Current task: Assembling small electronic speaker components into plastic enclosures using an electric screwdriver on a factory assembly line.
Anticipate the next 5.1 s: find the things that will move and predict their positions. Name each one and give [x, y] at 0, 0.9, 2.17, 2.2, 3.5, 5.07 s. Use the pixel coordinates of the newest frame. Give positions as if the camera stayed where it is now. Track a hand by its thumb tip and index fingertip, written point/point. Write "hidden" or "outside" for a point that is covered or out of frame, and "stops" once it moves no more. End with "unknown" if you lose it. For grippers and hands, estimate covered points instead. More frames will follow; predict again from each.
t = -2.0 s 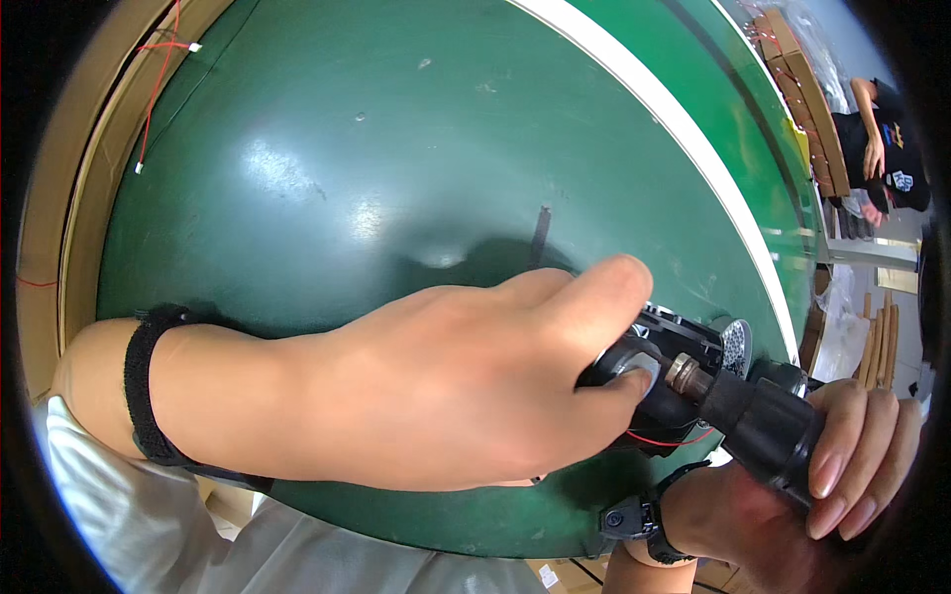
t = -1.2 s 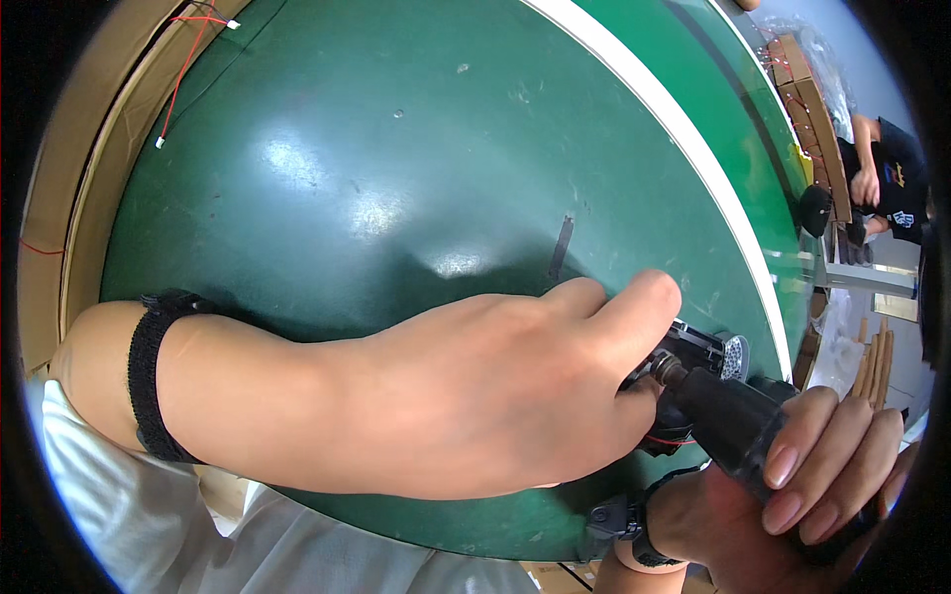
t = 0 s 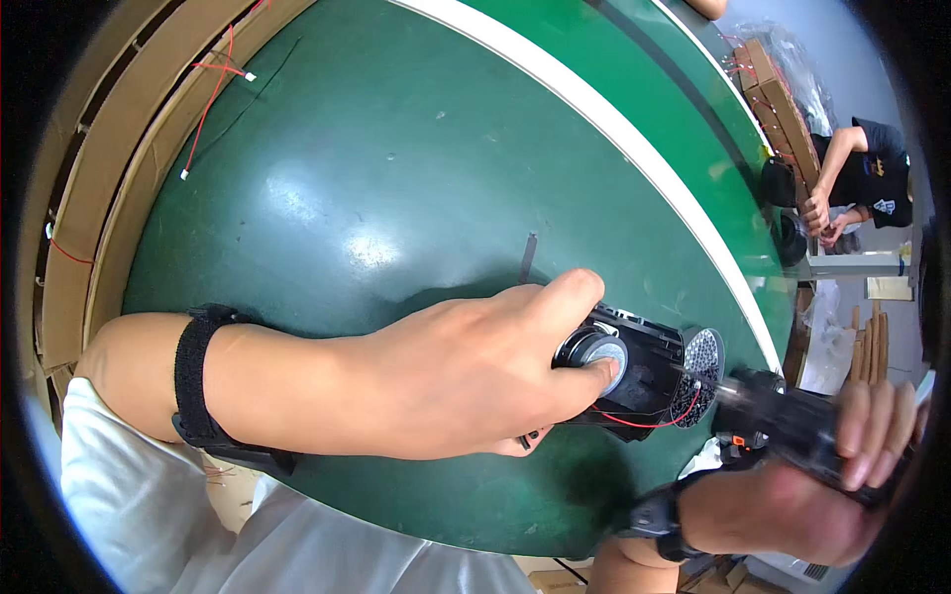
dark gray electric screwdriver: [814, 432] [853, 442] [873, 480] [876, 479] [859, 446] [850, 454]
black plastic enclosure with speaker: [612, 371] [662, 34] outside outside outside outside
left hand: [518, 409]/[604, 375] [659, 52]/[650, 13] outside outside outside [508, 5]/outside

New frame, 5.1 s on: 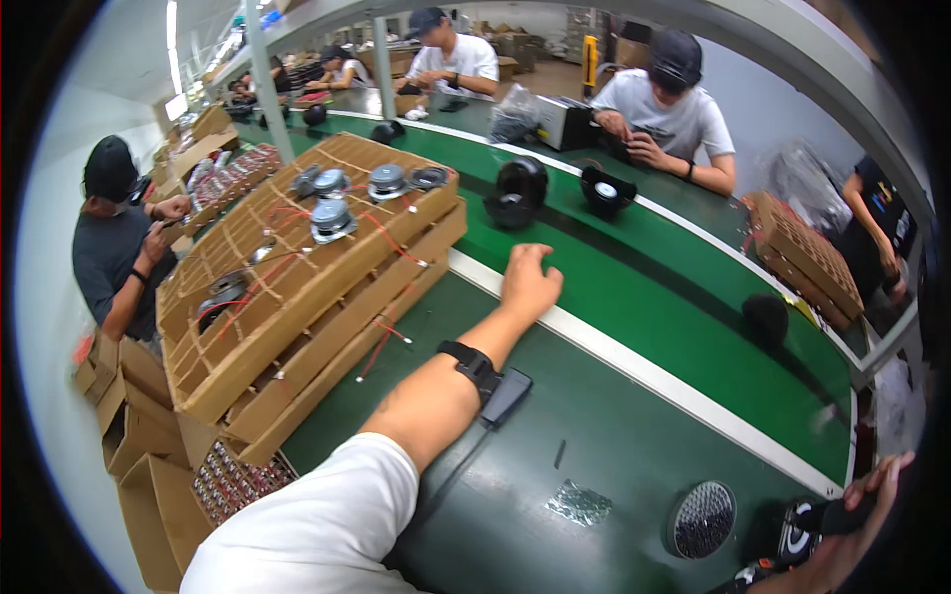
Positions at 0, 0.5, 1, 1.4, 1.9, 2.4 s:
dark gray electric screwdriver: [850, 512] [869, 502] hidden hidden hidden [858, 518]
left hand: [554, 272]/[548, 252] [535, 265]/[534, 250] [531, 263]/[534, 250] [529, 260]/[532, 248] [529, 261]/[532, 250] [555, 271]/[555, 269]

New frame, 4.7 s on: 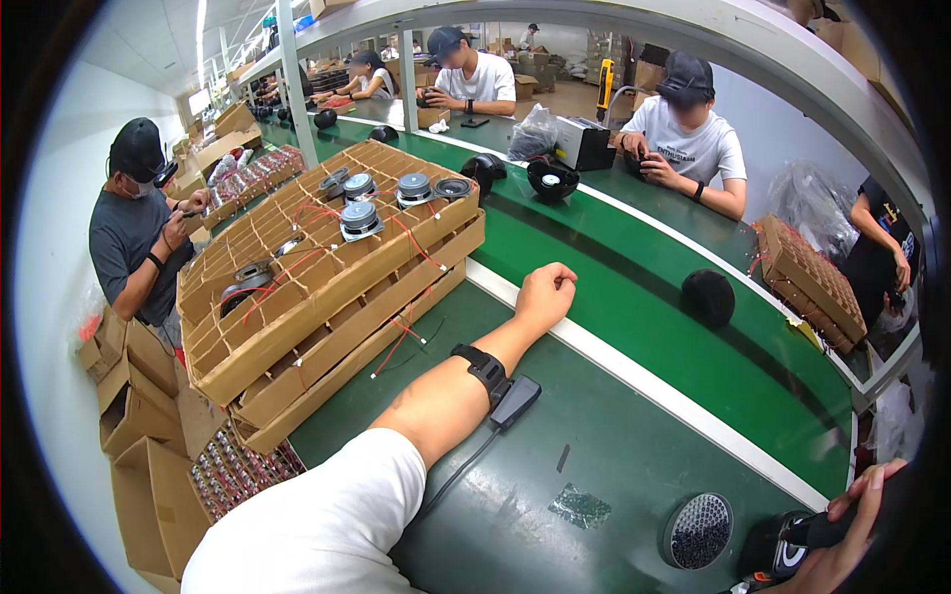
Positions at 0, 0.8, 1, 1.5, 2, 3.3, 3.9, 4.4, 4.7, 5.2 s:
dark gray electric screwdriver: [847, 520] [846, 522] [845, 522] [844, 520] [842, 519] [839, 520] [866, 476] hidden hidden hidden
black plastic enclosure with speaker: hidden hidden hidden hidden hidden [798, 358] [798, 358] [798, 358] [775, 337] [758, 337]
right hand: [878, 467]/[874, 470] [875, 466]/[876, 466] [874, 468]/[875, 468] [873, 469]/[874, 467] [870, 468]/[871, 466] [868, 468]/[874, 461] [878, 427]/[886, 422] [800, 357]/[807, 345] [760, 348]/[778, 342] [757, 322]/[757, 342]

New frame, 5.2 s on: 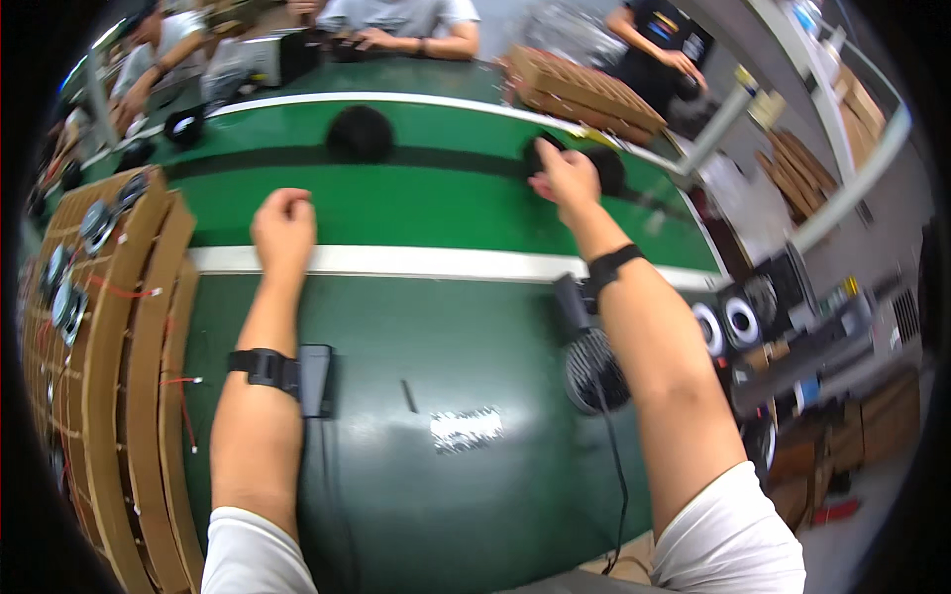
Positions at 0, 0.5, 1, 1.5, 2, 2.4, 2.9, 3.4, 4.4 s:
black plastic enclosure with speaker: [545, 159] [492, 363] [479, 421] [476, 432] stops
left hand: [295, 203]/[299, 197] [429, 247]/[433, 229] [461, 467]/[464, 388] [471, 481]/[455, 382] [481, 479]/[460, 381] [482, 480]/[480, 413] [468, 478]/[486, 432] stops
right hand: [537, 144]/[545, 164] [550, 362]/[554, 375] [545, 428]/[544, 415] [517, 457]/[496, 407] [512, 462]/[499, 407] [509, 461]/[498, 409] [541, 417]/[517, 390] [520, 444]/[493, 403] [513, 456]/[489, 407]

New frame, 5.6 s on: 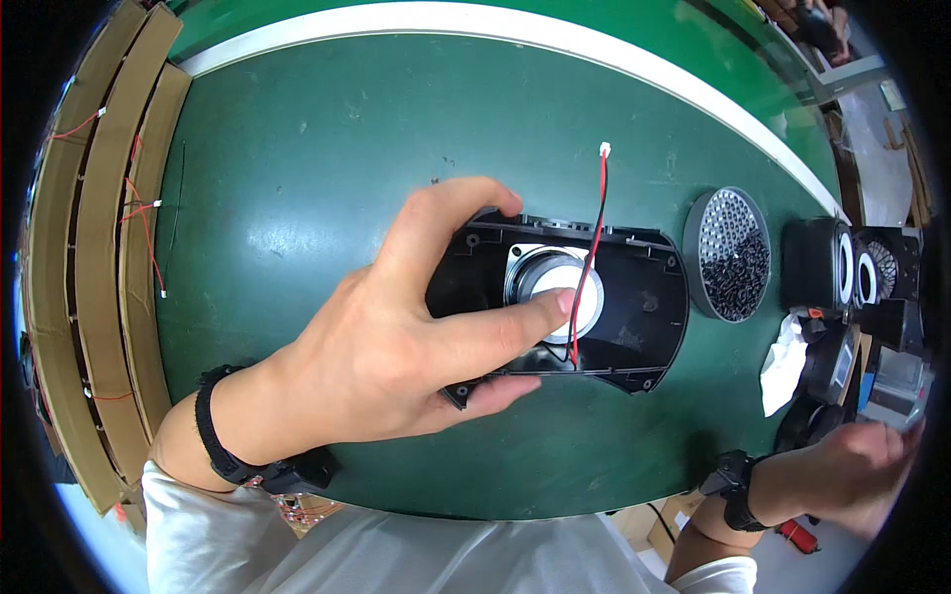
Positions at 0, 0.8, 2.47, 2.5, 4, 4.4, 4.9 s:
dark gray electric screwdriver: hidden [869, 253] [774, 377] [764, 371] [913, 297] [873, 247] [861, 234]
black plastic enclosure with speaker: [553, 303] [519, 293] [579, 276] [578, 276] [555, 294] [537, 297] [538, 295]
left hand: [510, 390]/[554, 313] [465, 352]/[524, 288] [533, 356]/[566, 282] [531, 356]/[564, 281] [501, 374]/[552, 299] [480, 372]/[536, 293] [487, 371]/[532, 288]

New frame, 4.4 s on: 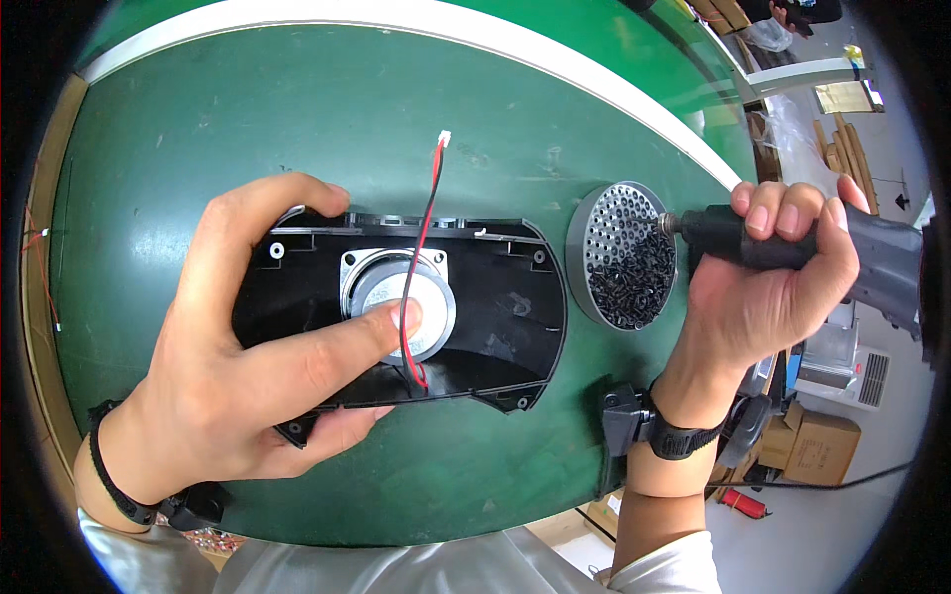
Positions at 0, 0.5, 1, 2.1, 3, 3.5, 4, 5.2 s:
dark gray electric screwdriver: [810, 249] [794, 235] [790, 231] [830, 366] [695, 589] [731, 538] [819, 408] [874, 360]
black plastic enclosure with speaker: [398, 319] [399, 317] [396, 315] [403, 315] [407, 297] [417, 290] [432, 308] [387, 313]
left hand: [345, 404]/[389, 318] [351, 403]/[385, 313] [348, 399]/[388, 318] [387, 443]/[407, 328] [440, 458]/[438, 447] [441, 455]/[439, 411] [394, 407]/[418, 332] [363, 416]/[387, 309]
right hand: [837, 224]/[834, 178] [816, 198]/[814, 154] [816, 200]/[815, 157] unknown

